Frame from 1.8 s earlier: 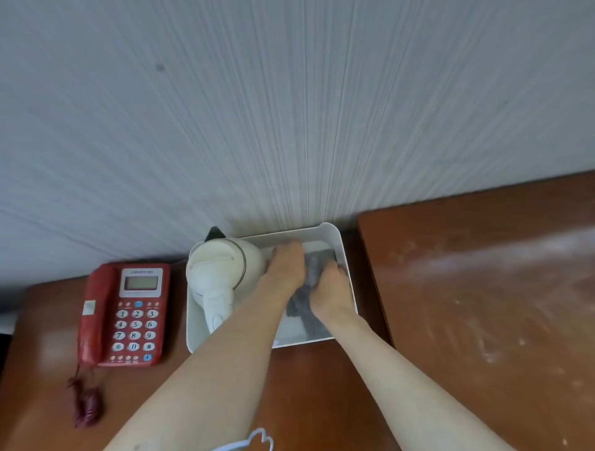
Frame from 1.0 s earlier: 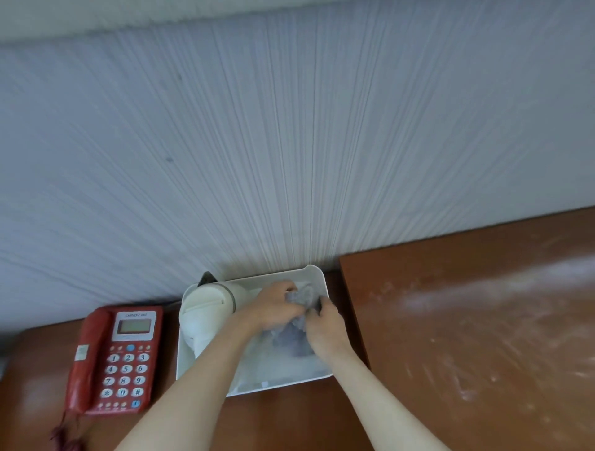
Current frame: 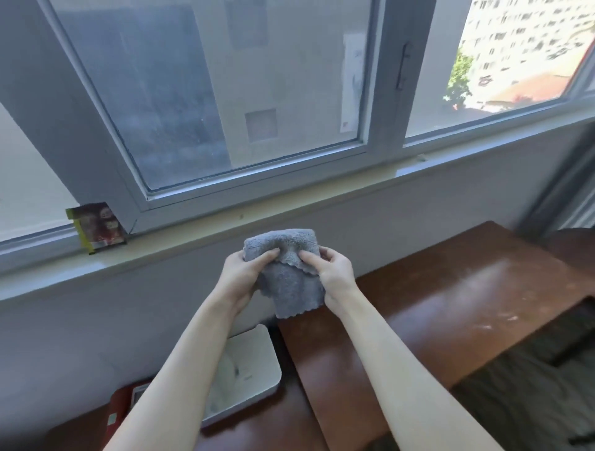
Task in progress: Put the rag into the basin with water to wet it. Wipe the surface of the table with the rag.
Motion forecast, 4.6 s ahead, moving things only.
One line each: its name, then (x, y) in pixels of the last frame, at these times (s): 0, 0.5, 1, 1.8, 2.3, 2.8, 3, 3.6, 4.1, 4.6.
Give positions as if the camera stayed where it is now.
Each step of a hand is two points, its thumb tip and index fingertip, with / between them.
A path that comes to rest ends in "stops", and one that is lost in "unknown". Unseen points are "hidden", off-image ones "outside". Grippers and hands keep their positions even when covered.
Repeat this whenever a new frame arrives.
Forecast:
gray rag: (289, 272) (459, 269) outside (561, 208) (527, 237) (502, 261) (500, 260) (489, 239) (496, 230) (485, 235)
left hand: (279, 253)/(276, 250) (462, 247)/(451, 244) outside/(589, 230) (557, 197)/(551, 198) (515, 228)/(515, 224) (479, 253)/(473, 245) (474, 256)/(461, 247) stops
right hand: (298, 256)/(302, 253) (478, 249)/(483, 245) outside (576, 199)/(578, 199) (536, 231)/(539, 231) (509, 257)/(515, 253) (497, 262)/(499, 251) (478, 242)/(481, 233) (485, 230)/(489, 223) (472, 238)/(476, 230)

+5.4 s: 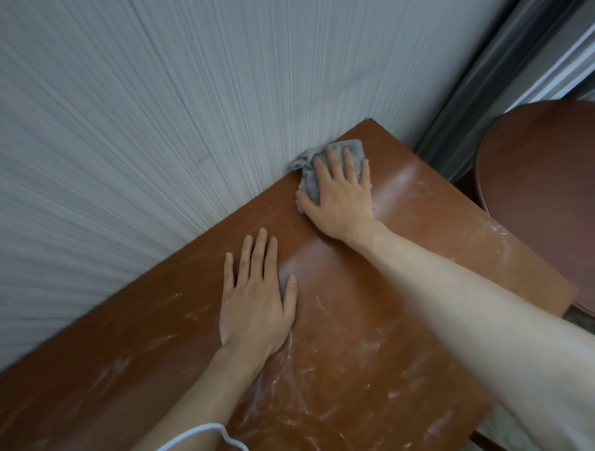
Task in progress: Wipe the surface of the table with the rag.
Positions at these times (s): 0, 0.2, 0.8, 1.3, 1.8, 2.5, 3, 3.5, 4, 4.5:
gray rag: (330, 173) (372, 156) (489, 217) (532, 256) (390, 237) (544, 281) (501, 299) (432, 284) (332, 233) (259, 252)
left hand: (291, 274)/(268, 239) (292, 273)/(269, 238) (292, 274)/(267, 238) (293, 274)/(268, 238) (291, 273)/(268, 237) (285, 273)/(267, 239) (285, 274)/(267, 236) (236, 287)/(223, 246) (229, 289)/(223, 247) (232, 285)/(227, 252)
right hand: (300, 190)/(318, 160) (340, 170)/(362, 140) (461, 221)/(492, 206) (495, 254)/(535, 241) (357, 243)/(384, 211) (508, 286)/(539, 260) (466, 308)/(493, 277) (400, 295)/(421, 258) (302, 245)/(318, 207) (243, 278)/(239, 238)

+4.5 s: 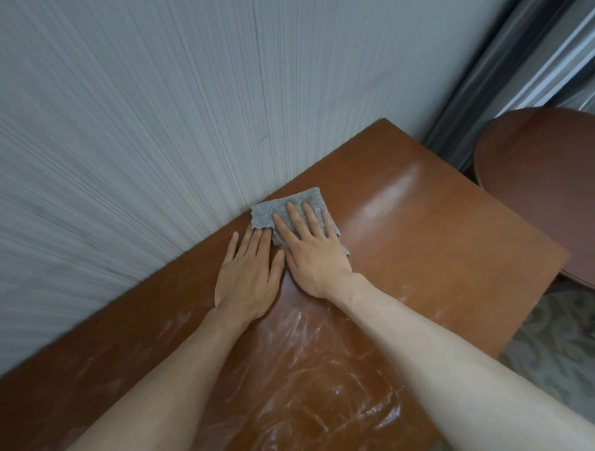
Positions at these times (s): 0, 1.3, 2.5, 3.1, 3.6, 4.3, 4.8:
gray rag: (297, 223) (486, 315) (351, 227) (311, 215) (277, 228) (247, 249) (240, 254)
left hand: (279, 248)/(268, 226) (279, 253)/(265, 222) (272, 246)/(264, 219) (225, 268)/(222, 235) (223, 267)/(219, 236) (193, 293)/(192, 259) (190, 293)/(193, 259)
right hand: (285, 244)/(280, 211) (460, 326)/(479, 295) (326, 237)/(339, 207) (282, 226)/(295, 193) (247, 247)/(255, 211) (216, 259)/(226, 241) (217, 261)/(222, 227)

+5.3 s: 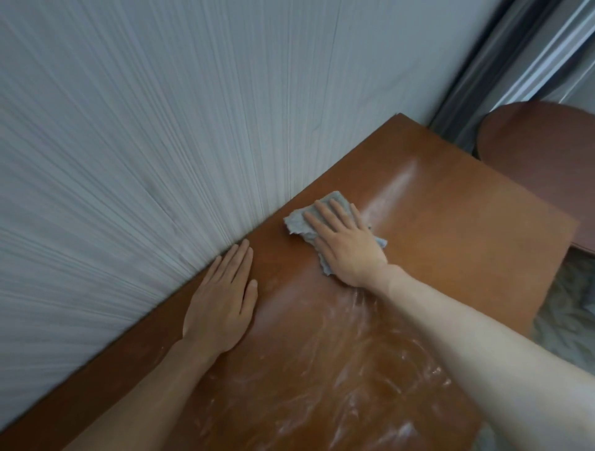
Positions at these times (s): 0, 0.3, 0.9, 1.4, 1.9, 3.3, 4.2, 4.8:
gray rag: (334, 231) (406, 215) (317, 261) (322, 283) (395, 265) (508, 273) (398, 410) (443, 331)
left hand: (253, 279)/(246, 247) (254, 278)/(247, 246) (254, 279)/(246, 247) (256, 284)/(246, 249) (257, 281)/(247, 247) (288, 297)/(281, 263) (314, 310)/(299, 271) (312, 310)/(299, 272)
right hand: (317, 237)/(308, 211) (388, 214)/(386, 192) (301, 272)/(292, 242) (312, 296)/(300, 266) (378, 271)/(371, 242) (492, 272)/(487, 245) (392, 436)/(374, 388) (436, 343)/(417, 310)

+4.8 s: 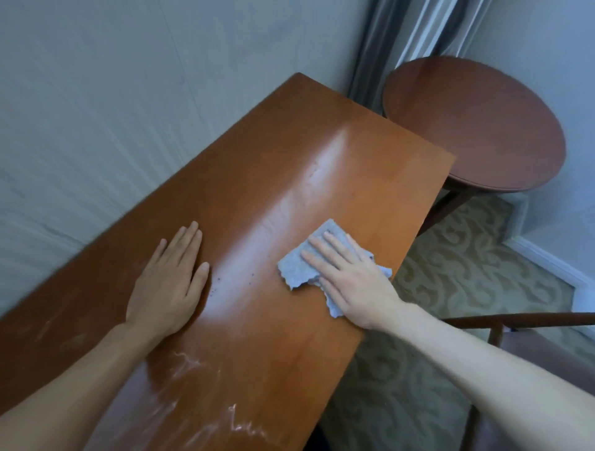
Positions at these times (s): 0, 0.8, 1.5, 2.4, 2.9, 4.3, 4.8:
gray rag: (330, 264) (260, 247) (212, 236) (125, 279) (94, 298) (138, 266) (99, 357)
left hand: (204, 263)/(194, 232) (144, 283)/(138, 250) (60, 318)/(51, 282) (37, 342)/(31, 304) (35, 342)/(37, 305) (33, 342)/(34, 304) (29, 345)/(30, 306)
right hand: (324, 275)/(309, 249) (245, 252)/(239, 226) (191, 231)/(189, 205) (105, 300)/(95, 268) (68, 321)/(64, 285) (112, 283)/(114, 248) (61, 379)/(76, 330)

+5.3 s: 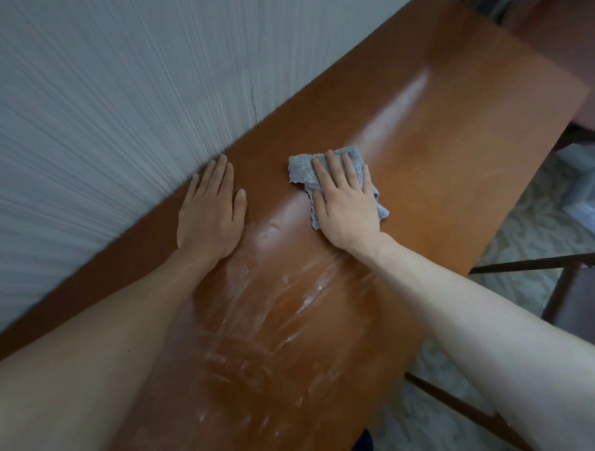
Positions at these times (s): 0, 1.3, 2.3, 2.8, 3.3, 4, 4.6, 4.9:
gray rag: (337, 184) (361, 208) (392, 237) (432, 252) (414, 259) (329, 264) (427, 272) (389, 292)
left hand: (239, 188)/(225, 163) (242, 190)/(225, 164) stops
right hand: (317, 188)/(320, 160) (340, 205)/(354, 177) (370, 228)/(395, 203) (412, 245)/(434, 220) (394, 252)/(410, 223) (310, 267)/(314, 234) (412, 265)/(427, 239) (370, 286)/(390, 257)

